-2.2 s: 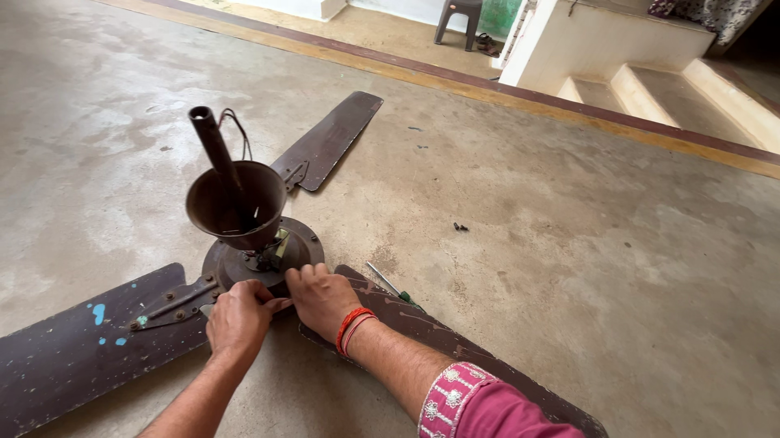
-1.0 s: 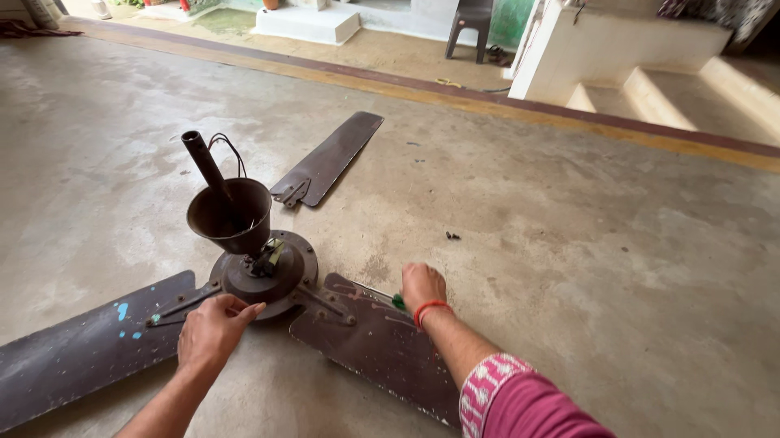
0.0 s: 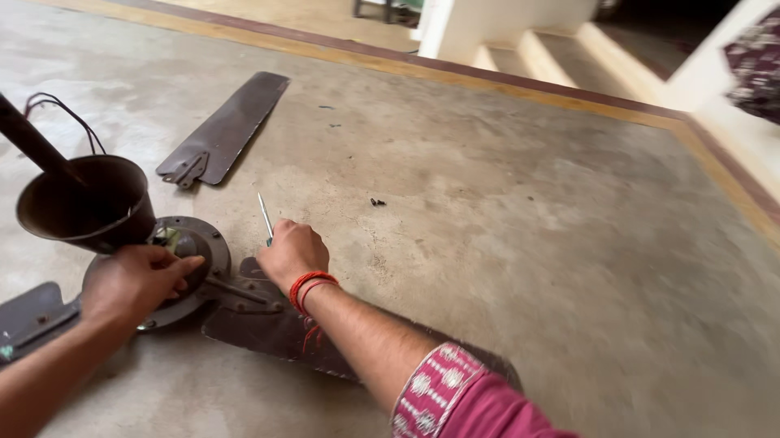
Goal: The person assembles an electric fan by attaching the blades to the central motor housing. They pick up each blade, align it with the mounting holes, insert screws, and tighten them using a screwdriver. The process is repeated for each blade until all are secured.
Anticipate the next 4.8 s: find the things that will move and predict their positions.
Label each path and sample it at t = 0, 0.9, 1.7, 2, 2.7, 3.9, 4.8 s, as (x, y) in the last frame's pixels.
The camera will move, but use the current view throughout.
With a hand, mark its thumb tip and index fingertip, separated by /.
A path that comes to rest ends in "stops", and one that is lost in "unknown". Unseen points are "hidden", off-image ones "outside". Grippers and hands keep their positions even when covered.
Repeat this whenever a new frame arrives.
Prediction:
green-handled screwdriver: (269, 236) (217, 274) (162, 255) (169, 255) (169, 251) (174, 238) (186, 242)
brown ceiling fan with two blades: (158, 268) (148, 260) (147, 261) (148, 264) (141, 264) (139, 272) (153, 270)
left hand: (201, 263)/(182, 278) (181, 257)/(174, 271) (171, 285)/(162, 280) (181, 283)/(172, 280) (189, 297)/(175, 304) (192, 294)/(188, 296) (162, 292)/(92, 250)
right hand: (271, 252)/(279, 246) (226, 293)/(229, 270) (182, 263)/(191, 246) (196, 258)/(197, 244) (196, 256)/(192, 246) (189, 248)/(194, 228) (197, 225)/(201, 196)

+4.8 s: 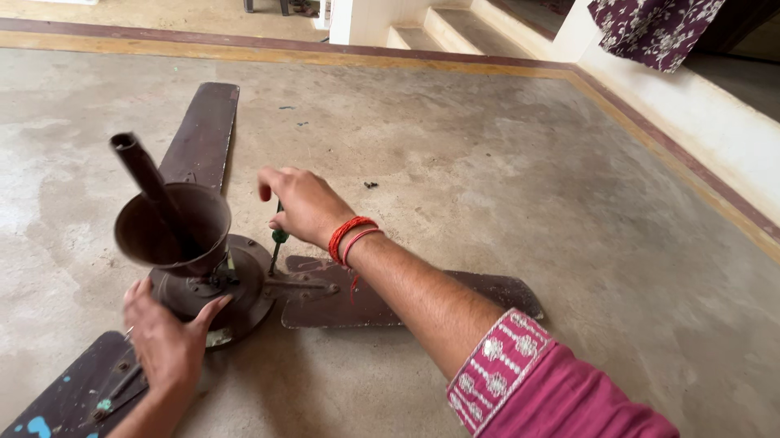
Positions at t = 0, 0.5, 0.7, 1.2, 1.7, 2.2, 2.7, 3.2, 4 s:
green-handled screwdriver: (279, 236) (269, 244) (274, 249) (268, 241) (281, 247) (273, 243) (264, 249) (264, 243) (268, 242)
left hand: (227, 301)/(142, 282) (237, 298)/(161, 267) (237, 297)/(161, 267) (247, 304)/(175, 260) (250, 304)/(174, 262) (250, 304)/(174, 265) (249, 303)/(173, 261) (248, 305)/(173, 264) (250, 304)/(176, 267)
right hand: (271, 224)/(266, 198) (260, 205)/(270, 213) (264, 227)/(284, 202) (279, 226)/(265, 221) (276, 223)/(295, 204) (287, 227)/(275, 227) (255, 231)/(270, 228) (274, 234)/(260, 231) (281, 234)/(267, 222)

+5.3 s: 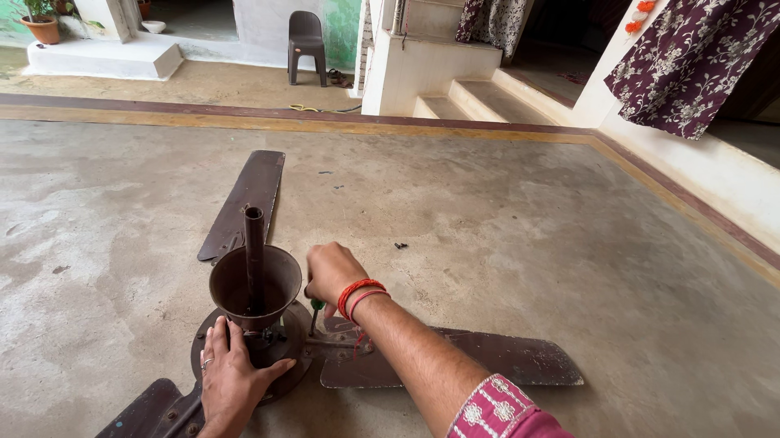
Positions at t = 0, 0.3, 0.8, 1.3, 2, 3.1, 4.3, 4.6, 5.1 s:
green-handled screwdriver: (317, 304) (322, 307) (325, 313) (317, 323) (325, 322) (323, 327) (324, 327) (319, 315) (311, 335)
right hand: (313, 291)/(317, 292) (314, 300)/(330, 281) (335, 303)/(327, 301) (318, 285)/(316, 279) (330, 312)/(326, 311) (340, 323)/(322, 320) (341, 321)/(323, 321) (322, 323)/(315, 317) (315, 326)/(314, 298)

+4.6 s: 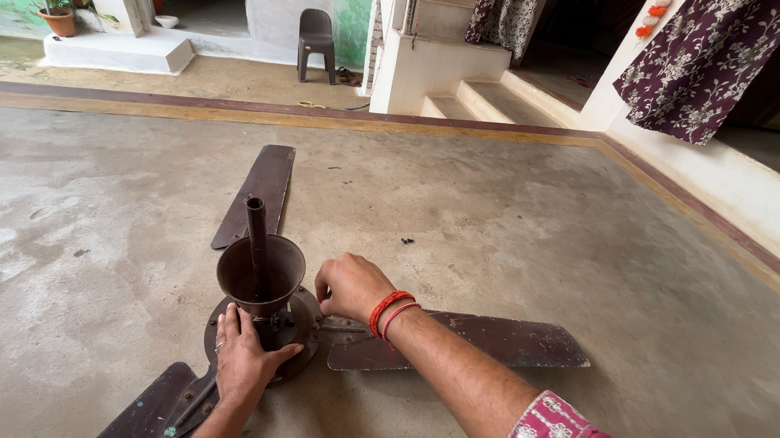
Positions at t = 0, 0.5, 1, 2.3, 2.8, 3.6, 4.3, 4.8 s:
green-handled screwdriver: (328, 298) (320, 317) (326, 310) (330, 305) (328, 306) (327, 312) (322, 306) (334, 303)
right hand: (331, 306)/(324, 300) (324, 309)/(323, 282) (322, 291)/(333, 290) (317, 287)/(336, 280) (327, 294)/(332, 275) (338, 283)/(332, 263) (338, 286)/(336, 260) (316, 283)/(349, 287)

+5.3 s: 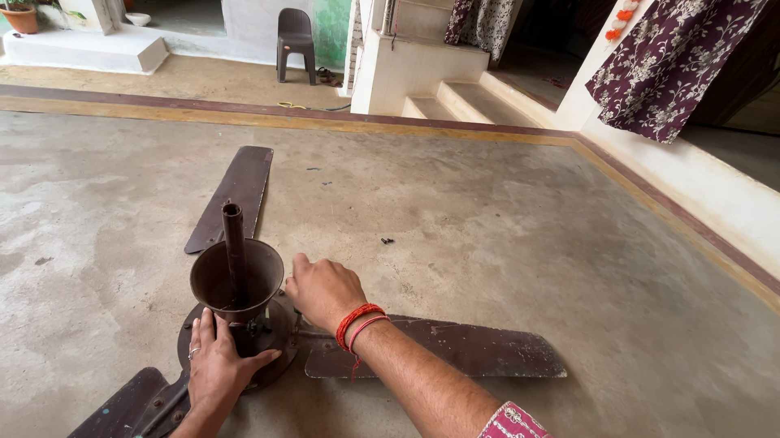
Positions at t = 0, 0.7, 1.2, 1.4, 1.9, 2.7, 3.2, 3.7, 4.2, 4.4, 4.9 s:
right hand: (291, 279)/(306, 276) (295, 291)/(308, 297) (291, 293)/(308, 296) (290, 296)/(307, 296) (291, 296)/(293, 280) (290, 294)/(304, 276) (287, 285)/(320, 293) (288, 285)/(296, 283) (282, 288)/(313, 295) (285, 292)/(326, 291) (297, 284)/(300, 267)

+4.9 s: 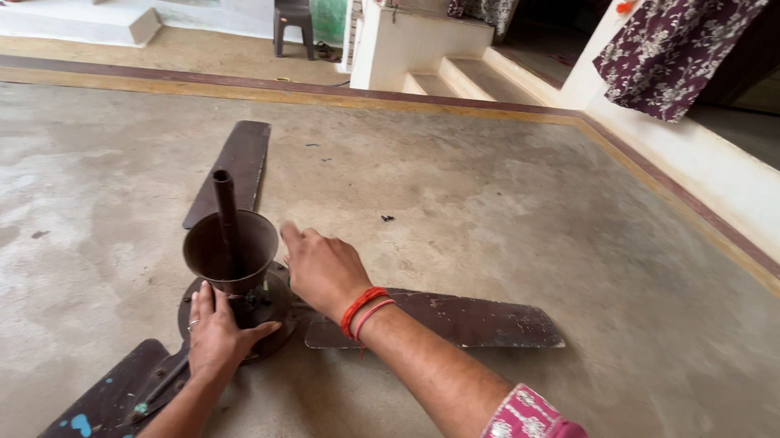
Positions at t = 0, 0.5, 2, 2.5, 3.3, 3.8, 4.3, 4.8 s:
right hand: (293, 256)/(296, 239) (299, 270)/(335, 282) (285, 266)/(303, 257) (282, 261)/(309, 268) (306, 261)/(322, 246) (292, 269)/(314, 278) (294, 256)/(309, 251) (287, 264)/(303, 259)

